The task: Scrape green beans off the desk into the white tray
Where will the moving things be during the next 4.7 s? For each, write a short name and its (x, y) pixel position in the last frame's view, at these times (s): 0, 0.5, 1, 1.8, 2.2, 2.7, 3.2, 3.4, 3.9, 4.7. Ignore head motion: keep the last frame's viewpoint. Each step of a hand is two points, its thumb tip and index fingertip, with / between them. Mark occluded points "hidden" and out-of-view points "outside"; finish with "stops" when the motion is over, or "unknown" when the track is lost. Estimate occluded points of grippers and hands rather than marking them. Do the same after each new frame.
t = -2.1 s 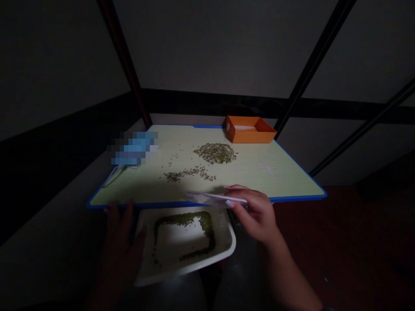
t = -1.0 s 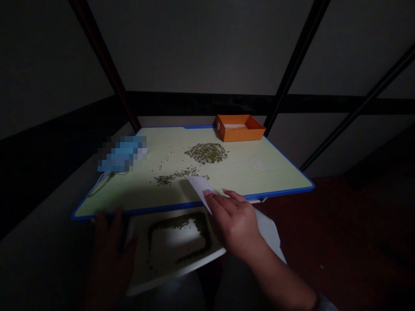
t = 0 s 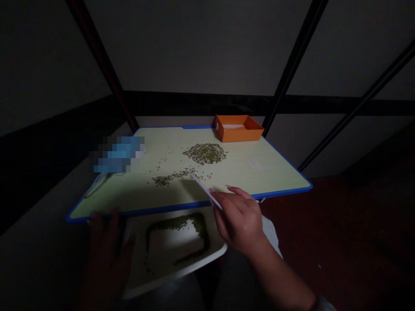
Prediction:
white plastic scraper card: (207, 193) (218, 179) (223, 177) (214, 185) (211, 187) (193, 210) (190, 217) (188, 207) (183, 186) (181, 187)
left hand: (132, 228)/(113, 215) (132, 229)/(114, 215) (133, 230)/(114, 215) (132, 230)/(115, 213) (132, 230)/(113, 216) (132, 230)/(114, 214) (131, 231)/(114, 215) (131, 233)/(115, 215) (128, 237)/(112, 216) (124, 243)/(109, 220)
right hand: (218, 205)/(206, 195) (228, 191)/(218, 185) (233, 189)/(224, 183) (224, 195)/(214, 189) (222, 198)/(210, 193) (209, 221)/(195, 218) (206, 224)/(190, 221) (202, 216)/(188, 214) (193, 195)/(183, 194) (192, 190)/(186, 189)

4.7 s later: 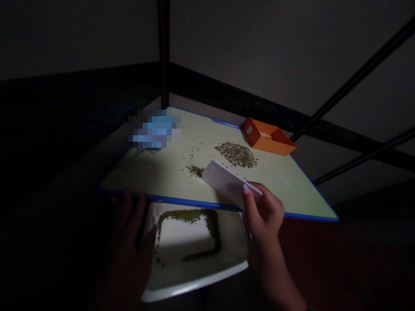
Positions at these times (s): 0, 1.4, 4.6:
white plastic scraper card: (230, 184) (231, 197) (257, 194)
right hand: (243, 190)/(238, 188) (241, 201)/(233, 199) (261, 214)/(254, 199)

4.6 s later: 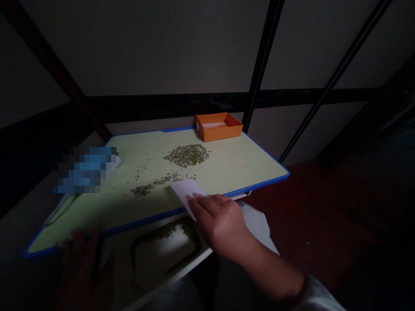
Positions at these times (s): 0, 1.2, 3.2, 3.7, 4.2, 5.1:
white plastic scraper card: (189, 194) (199, 187) (223, 164) (216, 173) (216, 172) (227, 166)
right hand: (195, 211)/(187, 200) (206, 199)/(197, 189) (232, 171)/(225, 166) (228, 177)/(220, 179) (227, 176)/(221, 178) (236, 170)/(232, 170)

